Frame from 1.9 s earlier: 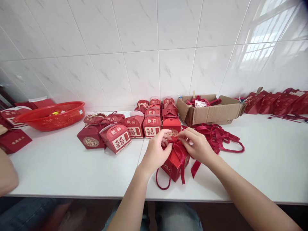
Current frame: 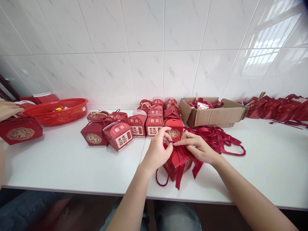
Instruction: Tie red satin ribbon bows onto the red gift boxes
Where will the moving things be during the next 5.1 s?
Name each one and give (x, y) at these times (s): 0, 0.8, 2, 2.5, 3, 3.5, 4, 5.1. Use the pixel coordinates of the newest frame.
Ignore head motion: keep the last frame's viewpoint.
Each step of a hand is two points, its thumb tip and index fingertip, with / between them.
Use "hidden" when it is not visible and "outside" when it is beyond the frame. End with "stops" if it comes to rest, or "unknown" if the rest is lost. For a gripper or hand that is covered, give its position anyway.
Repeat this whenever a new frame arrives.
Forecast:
left hand: (171, 144)/(172, 130) (169, 145)/(172, 132) (181, 147)/(179, 140) (178, 148)/(178, 141) (179, 148)/(177, 139) (178, 150)/(173, 135) (180, 145)/(178, 146) (182, 147)/(180, 151)
right hand: (186, 144)/(174, 146) (185, 141)/(178, 139) (186, 146)/(184, 147) (181, 140)/(190, 145) (180, 144)/(187, 146) (179, 147)/(190, 147) (184, 137)/(190, 143) (185, 133)/(188, 141)

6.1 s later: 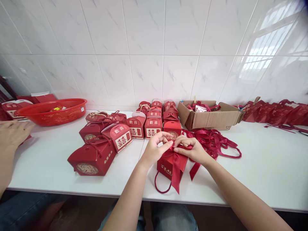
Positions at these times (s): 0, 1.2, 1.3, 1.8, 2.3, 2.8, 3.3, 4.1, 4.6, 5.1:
red gift box with cord handle: (172, 164) (173, 163) (172, 163) (174, 163) (166, 159) (165, 156) (165, 156) (160, 154) (164, 147) hidden
red satin ribbon: (175, 154) (174, 149) (174, 149) (176, 147) (170, 143) (168, 146) (168, 145) (162, 142) (163, 142) hidden
left hand: (173, 142)/(172, 138) (164, 132)/(169, 138) (163, 131)/(168, 139) (177, 148)/(176, 148) (166, 141)/(166, 143) (165, 140)/(164, 142) (166, 140)/(165, 142) (137, 125)/(138, 127) (107, 137)/(103, 133) (109, 141)/(105, 137)
right hand: (175, 151)/(192, 148) (186, 135)/(182, 141) (186, 134)/(179, 139) (184, 134)/(179, 138) (178, 139)/(184, 146) (175, 152)/(183, 158) (176, 154)/(186, 158) (166, 163)/(182, 127) (165, 160)/(181, 130) unknown

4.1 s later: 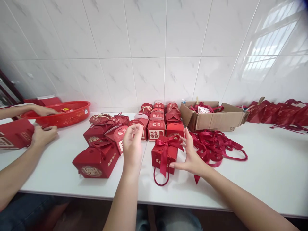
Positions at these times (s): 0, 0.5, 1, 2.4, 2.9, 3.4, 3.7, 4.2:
red gift box with cord handle: (165, 156) (168, 149) hidden (176, 142) (204, 125) (279, 140) (281, 139) (281, 139)
red satin ribbon: (167, 144) (167, 144) hidden (173, 140) (202, 116) (280, 132) (287, 130) (287, 130)
left hand: (142, 127)/(142, 129) (113, 140)/(109, 136) (115, 143)/(111, 139) (161, 142)/(159, 128) (163, 139)/(162, 133) (163, 141)/(164, 135) (151, 139)/(152, 126) (112, 152)/(99, 142)

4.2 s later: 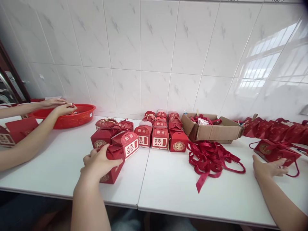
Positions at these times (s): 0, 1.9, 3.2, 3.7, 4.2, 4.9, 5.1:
red gift box with cord handle: (107, 166) (178, 162) (178, 163) (184, 163) stops
red satin ribbon: hidden hidden (191, 120) (187, 146) (194, 142) (194, 153) (189, 150)
left hand: (120, 155)/(107, 145) (183, 162)/(181, 145) (182, 170)/(182, 153) (179, 140)/(178, 132) (167, 142)/(164, 147) (185, 154)/(188, 153) (183, 152)/(184, 153)
right hand: (249, 152)/(284, 161) (248, 152)/(264, 153) (197, 124)/(193, 130) (198, 155)/(203, 163) (208, 147)/(209, 151) (194, 148)/(196, 160) (193, 154)/(191, 155)

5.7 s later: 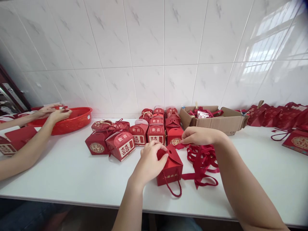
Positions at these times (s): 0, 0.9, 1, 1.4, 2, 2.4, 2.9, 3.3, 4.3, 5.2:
red satin ribbon: (182, 146) (188, 160) (188, 160) (185, 161) (175, 157) (171, 154) (179, 129) (187, 132) (169, 154) (148, 143)
left hand: (166, 153)/(168, 153) (169, 159)/(169, 152) (168, 159)/(169, 152) (167, 157)/(168, 152) (164, 145)/(167, 146) (162, 140)/(164, 142) (165, 161)/(160, 149) (157, 146)/(155, 142) (155, 147)/(158, 145) (116, 136)/(116, 137)
right hand: (182, 144)/(194, 140) (175, 148)/(184, 145) (175, 150)/(184, 145) (174, 152)/(182, 153) (171, 144)/(167, 146) (167, 143)/(166, 147) (187, 108)/(187, 113) (189, 109)/(190, 107) (161, 151)/(164, 143) (186, 161)/(187, 147)

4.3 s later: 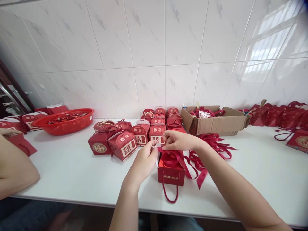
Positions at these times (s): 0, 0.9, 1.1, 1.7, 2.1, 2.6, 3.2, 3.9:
red satin ribbon: (171, 154) (150, 143) (152, 145) (147, 146) (146, 146) (146, 148) (172, 148) (164, 140)
left hand: (157, 147)/(160, 145) (119, 136)/(119, 136) (104, 141)/(103, 140) (80, 146)/(85, 147) (78, 148)/(88, 143) (102, 138)/(106, 132) (157, 172)/(156, 178) (161, 139)/(162, 136)
right hand: (163, 150)/(166, 143) (188, 160)/(189, 146) (190, 162)/(187, 150) (189, 149)/(185, 144) (190, 141)/(187, 141) (183, 119)/(186, 116) (182, 152)/(193, 153) (168, 142)/(170, 144)

